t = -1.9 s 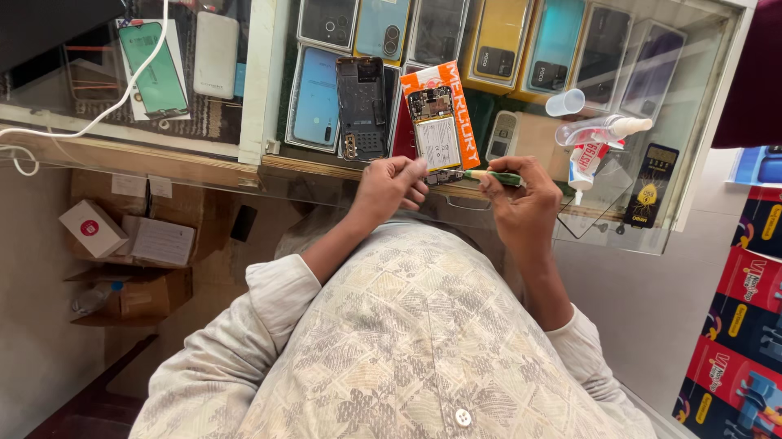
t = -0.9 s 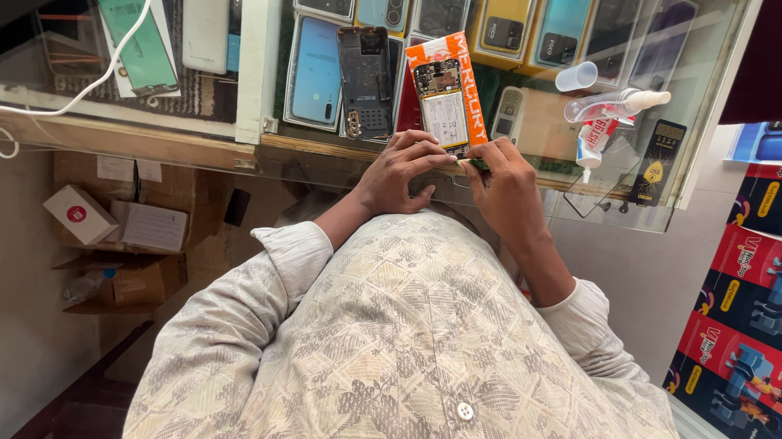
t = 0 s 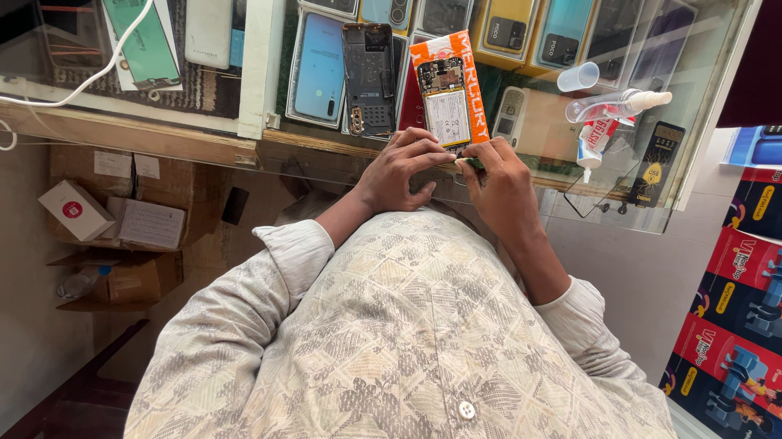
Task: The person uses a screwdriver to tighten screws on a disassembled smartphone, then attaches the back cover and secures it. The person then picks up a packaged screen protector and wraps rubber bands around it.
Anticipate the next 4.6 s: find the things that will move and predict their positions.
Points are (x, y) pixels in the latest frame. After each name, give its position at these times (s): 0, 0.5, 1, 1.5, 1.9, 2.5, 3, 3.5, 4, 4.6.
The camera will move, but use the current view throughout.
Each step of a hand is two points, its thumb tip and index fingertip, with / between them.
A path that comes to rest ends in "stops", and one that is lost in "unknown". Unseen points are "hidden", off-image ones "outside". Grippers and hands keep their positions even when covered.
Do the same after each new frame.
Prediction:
green-handled screwdriver: (472, 162) (468, 164) (451, 164) (453, 165) hidden hidden hidden hidden hidden (473, 143)
left hand: (430, 188)/(452, 158) (431, 184)/(452, 157) (437, 169)/(448, 145) (417, 167)/(454, 132) (421, 139)/(474, 124) (436, 131)/(475, 118) (425, 137)/(477, 112) (429, 114)/(478, 106) (433, 132)/(480, 111) (436, 125)/(481, 110)
right hand: (460, 164)/(467, 153) (456, 165)/(462, 153) (449, 173)/(460, 164) (454, 175)/(462, 166) (461, 177)/(460, 169) (464, 171)/(462, 166) (464, 166)/(471, 159) (468, 151)/(479, 143) (463, 151)/(480, 144) (467, 150)/(480, 129)

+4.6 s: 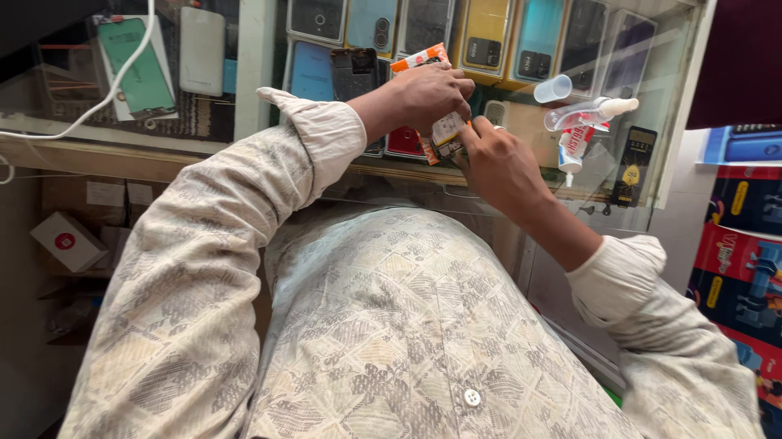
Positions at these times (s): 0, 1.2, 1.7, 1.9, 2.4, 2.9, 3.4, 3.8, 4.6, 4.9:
green-handled screwdriver: (459, 155) (461, 149) (474, 151) (478, 151) (493, 154) (465, 154) (382, 112) (396, 100) (439, 129) (458, 133)
left hand: (423, 140)/(466, 123) (424, 137)/(465, 122) (424, 138)/(464, 119) (432, 137)/(474, 109) (344, 93)/(341, 91) (317, 106)/(317, 102) (303, 128)/(307, 124) (301, 132)/(311, 128) (341, 99)/(336, 98) (348, 86)/(341, 86)
right hand: (454, 162)/(465, 141) (461, 154)/(466, 139) (457, 152)/(464, 147) (455, 152)/(463, 145) (481, 153)/(489, 142) (457, 154)/(462, 142) (381, 115)/(376, 102) (394, 103)/(393, 91) (436, 133)/(435, 120) (456, 136)/(457, 123)

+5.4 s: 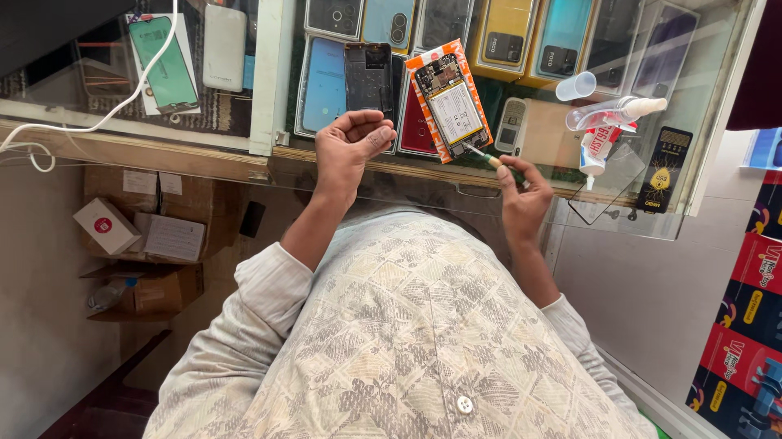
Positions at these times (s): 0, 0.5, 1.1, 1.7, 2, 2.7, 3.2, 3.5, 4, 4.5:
green-handled screwdriver: (501, 166) (495, 172) (481, 180) (487, 183) (503, 179) (521, 131) (517, 125) (517, 126) (513, 125) (496, 125)
left hand: (386, 128)/(381, 115) (400, 142)/(397, 132) (431, 159)/(428, 148) (436, 164)/(435, 154) (453, 174)/(455, 149) (475, 173)/(499, 124) (475, 170)/(497, 118) (475, 171)/(496, 119) (475, 171)/(497, 118) (461, 163)/(475, 127)
right hand: (501, 167)/(504, 158) (493, 174)/(496, 166) (481, 184)/(482, 172) (485, 185)/(489, 174) (501, 180)/(505, 173) (505, 129)/(519, 126) (504, 122)/(518, 120) (502, 124)/(516, 120) (501, 125)/(513, 118) (491, 125)/(509, 120)

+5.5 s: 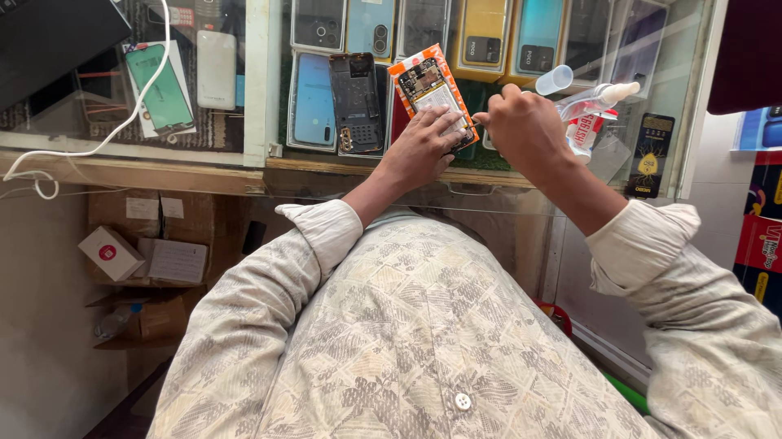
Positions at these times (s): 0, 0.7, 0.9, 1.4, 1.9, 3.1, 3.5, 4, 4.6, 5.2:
green-handled screwdriver: (478, 121) (479, 121) (480, 124) (485, 121) (511, 94) (491, 108) stops
disassembled smartphone: (435, 104) (435, 104) (435, 104) (435, 104) (437, 105) (446, 100) (431, 131) (421, 143) (372, 141) (382, 146)
left hand: (450, 158)/(464, 131) (449, 159)/(462, 131) (449, 158)/(463, 131) (448, 158)/(463, 129) (451, 157)/(460, 124) (382, 159)/(388, 150) (422, 149)/(433, 143) (406, 157)/(416, 147) (383, 147)/(381, 82) (364, 130)/(401, 83)
right hand: (478, 119)/(503, 119) (477, 120)/(504, 120) (478, 118)/(501, 117) (484, 115)/(509, 117) (520, 95)/(519, 76) (436, 131)/(467, 86) (424, 164)/(448, 110) (444, 149)/(430, 141) (379, 198)/(378, 135) (409, 162)/(418, 151)

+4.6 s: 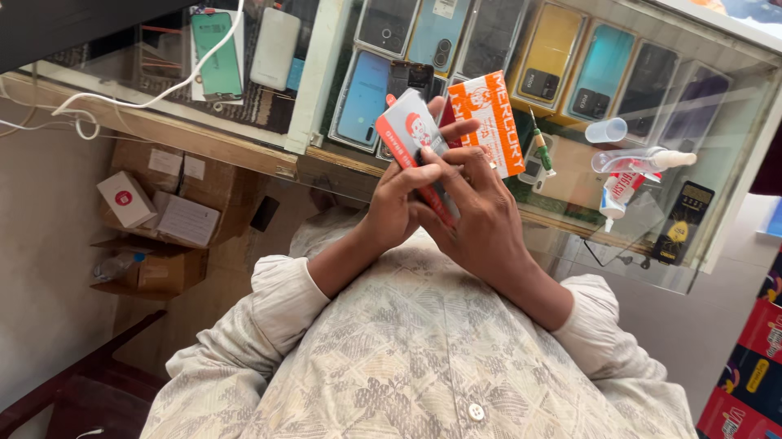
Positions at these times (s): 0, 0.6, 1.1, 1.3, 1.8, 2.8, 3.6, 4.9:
disassembled smartphone: (419, 155) (427, 161) (429, 159) (422, 149) (428, 155) (431, 161) (431, 153) (446, 170)
left hand: (430, 164)/(440, 99) (417, 144)/(461, 105) (430, 139)/(455, 108) (423, 129)/(448, 97) (418, 126)/(449, 91) (426, 160)/(456, 106) (455, 186)/(422, 123) (472, 214)/(437, 125)
right hand: (413, 212)/(428, 152) (449, 182)/(460, 172) (461, 190)/(472, 178) (473, 187)/(482, 184) (479, 187)/(480, 186) (477, 196)/(494, 181) (450, 188)/(459, 181) (477, 186)/(474, 181)

